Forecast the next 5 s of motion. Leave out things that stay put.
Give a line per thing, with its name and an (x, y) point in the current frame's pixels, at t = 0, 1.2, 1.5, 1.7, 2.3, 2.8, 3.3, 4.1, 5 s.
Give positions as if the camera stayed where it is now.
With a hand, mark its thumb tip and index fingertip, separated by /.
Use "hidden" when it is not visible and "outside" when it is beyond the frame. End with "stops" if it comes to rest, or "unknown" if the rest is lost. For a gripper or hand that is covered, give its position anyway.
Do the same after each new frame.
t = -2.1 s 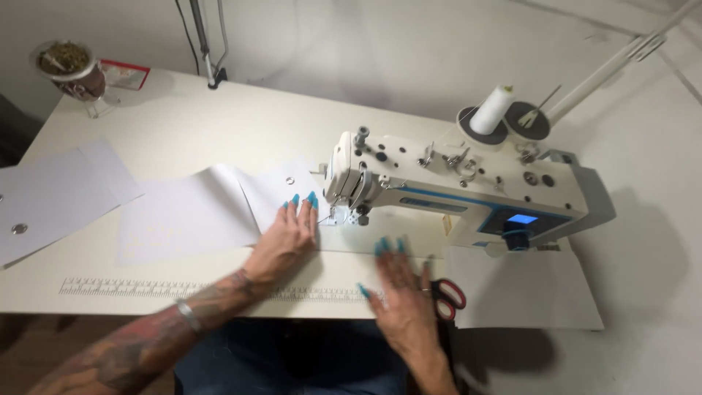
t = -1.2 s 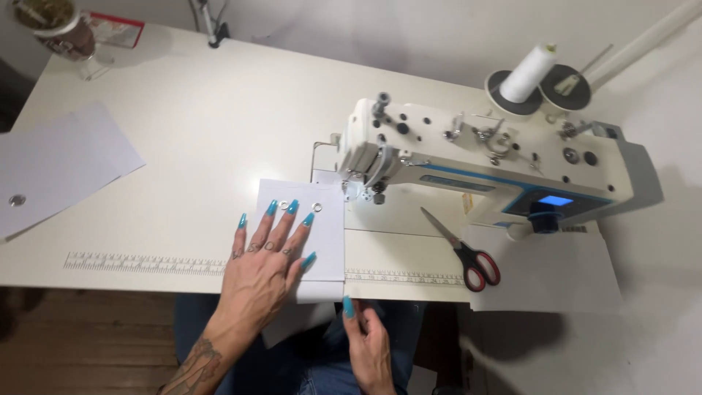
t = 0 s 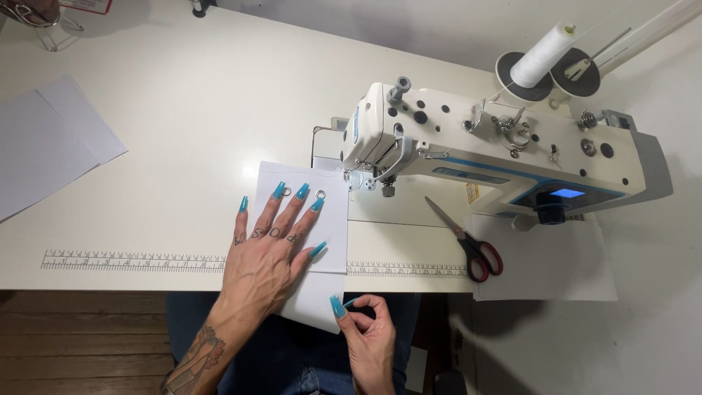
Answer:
white fabric panel with two metal eyelets: (301, 276) (295, 289) (290, 312) (290, 316) (294, 298) (293, 276) (295, 260) (294, 234) (294, 209)
left hand: (314, 250)/(317, 202) (314, 260)/(315, 215) (310, 267)/(311, 221) (311, 271)/(313, 224) (311, 252)/(314, 209) (312, 234)/(315, 191) (315, 220)/(316, 176) (311, 193)/(314, 156) (313, 171)/(317, 133)
right hand: (338, 310)/(353, 308) (313, 367)/(308, 360) outside outside (319, 392)/outside (314, 371)/outside (318, 355)/(332, 391) (313, 335)/(293, 342) (315, 315)/(295, 321)

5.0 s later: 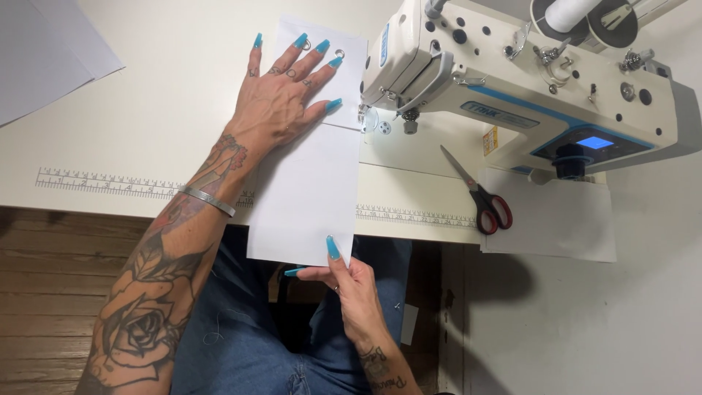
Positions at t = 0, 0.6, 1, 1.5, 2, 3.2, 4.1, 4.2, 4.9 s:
white fabric panel with two metal eyelets: (311, 140) (314, 131) (313, 124) (316, 120) (306, 126) (308, 125) (313, 111) (311, 107) (310, 186)
scissors with red and black handles: (479, 193) (479, 193) (479, 193) (479, 193) (479, 193) (490, 195) (445, 273) (454, 264) (449, 237)
left hand: (333, 101)/(338, 61) (335, 92)/(338, 53) (336, 86)/(337, 48) (339, 84)/(340, 44) (331, 76)/(334, 38) (333, 121)/(337, 74) (336, 104)/(357, 68) (340, 103)/(357, 68) (342, 193)/(315, 141)
right hand: (330, 249)/(308, 256) (334, 239)/(312, 265) (337, 234)/(310, 257) (336, 228)/(307, 254) (493, 232)/(503, 208) (531, 213)/(530, 202) (453, 293)/(458, 272) (463, 289)/(473, 272) (456, 276)/(475, 258)

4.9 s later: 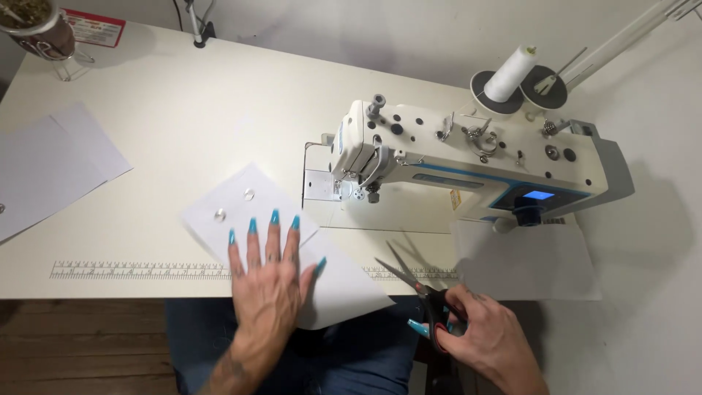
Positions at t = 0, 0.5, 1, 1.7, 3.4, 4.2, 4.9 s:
white fabric panel with two metal eyelets: (291, 258) (274, 288) (273, 285) (272, 283) (208, 364) (259, 329) (326, 307)
scissors with red and black handles: (423, 293) (379, 274) (354, 269) (350, 271) (443, 250) stops
left hand: (320, 261)/(293, 218) (314, 290)/(279, 253) (324, 291)/(279, 253) (328, 287)/(279, 249) (190, 365)/(172, 352) (234, 316)/(242, 307) (300, 305)/(305, 275)
right hand: (436, 331)/(452, 312) (399, 302)/(414, 285) (387, 291)/(390, 280) (371, 298)/(382, 294) (254, 252)/(258, 200) (336, 260)/(339, 238) (373, 220)/(369, 209)

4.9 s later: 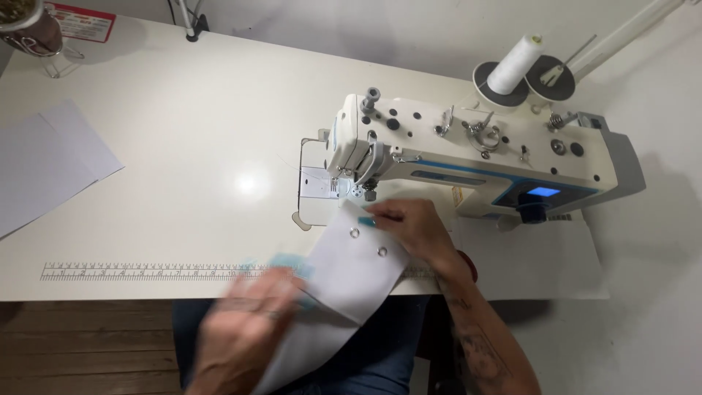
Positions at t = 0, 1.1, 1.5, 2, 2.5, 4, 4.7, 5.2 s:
white fabric panel with two metal eyelets: (320, 309) (369, 291) (367, 284) (368, 280) (367, 281) (358, 300) (366, 310) (361, 319)
left hand: (293, 308)/(299, 276) (315, 229)/(316, 199) (285, 177)/(283, 148) (282, 178)/(283, 147) (328, 266)/(336, 234) (320, 347)/(308, 329) (330, 347)/(326, 351) (330, 352)/(326, 356)
right hand: (371, 219)/(366, 207) (362, 248)/(351, 211) (359, 244)/(351, 207) (362, 239)/(352, 205) (362, 241)/(352, 206) (344, 285)/(333, 250) (348, 293)/(328, 261) (346, 295)/(326, 264)

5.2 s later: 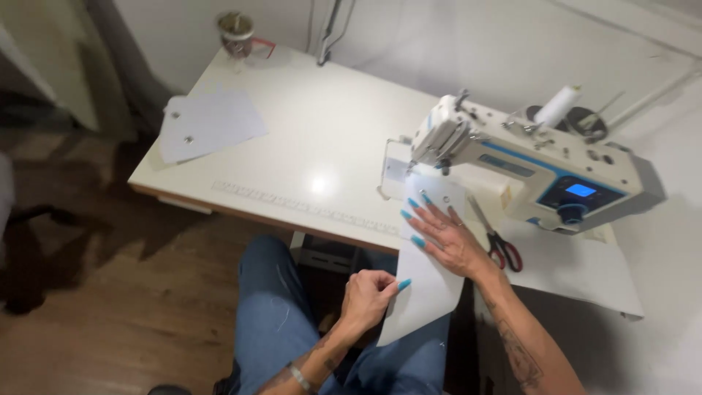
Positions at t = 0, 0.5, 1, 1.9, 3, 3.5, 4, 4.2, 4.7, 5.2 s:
white fabric panel with two metal eyelets: (430, 259) (431, 250) (437, 236) (438, 217) (435, 201) (438, 192) (438, 189) (438, 189) (440, 187) (441, 183)
left hand: (403, 280)/(396, 288) (404, 271)/(397, 280) (407, 259)/(405, 266) (410, 249)/(406, 258) (410, 243)/(405, 258) (415, 240)/(410, 257) stops
right hand: (420, 239)/(406, 215) (421, 233)/(408, 208) (421, 223)/(409, 202) (426, 210)/(414, 194) (435, 195)/(420, 179) (435, 187)/(420, 172) (436, 185)/(419, 172) (436, 185)/(419, 172) (435, 183)/(419, 170) (445, 197)/(434, 176)

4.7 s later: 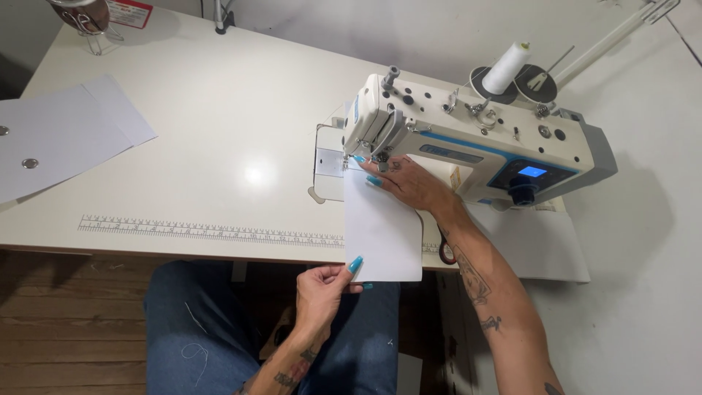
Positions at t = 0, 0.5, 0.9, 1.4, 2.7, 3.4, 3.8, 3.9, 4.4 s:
white fabric panel with two metal eyelets: (383, 187) (383, 183) (385, 183) (385, 179) (359, 209) (326, 213) (326, 210) (322, 200) (315, 203)
scissors with red and black handles: (445, 242) (445, 242) (445, 242) (445, 242) (445, 242) (452, 236) (456, 246) (455, 242) (464, 232)
left hand: (358, 260)/(357, 274) (357, 261)/(356, 270) (356, 263)/(355, 270) (355, 261)/(354, 268) (283, 270)/(287, 279) (390, 229)/(385, 186) (372, 235)/(383, 201) (361, 237)/(376, 209) (361, 258)/(371, 209)
right hand: (378, 179)/(360, 163) (390, 196)/(376, 173) (467, 269)/(459, 248) (490, 287)/(488, 267) (374, 238)/(377, 199) (468, 272)/(474, 250) (475, 268)/(471, 247) (479, 261)/(472, 238) (494, 228)/(489, 225)

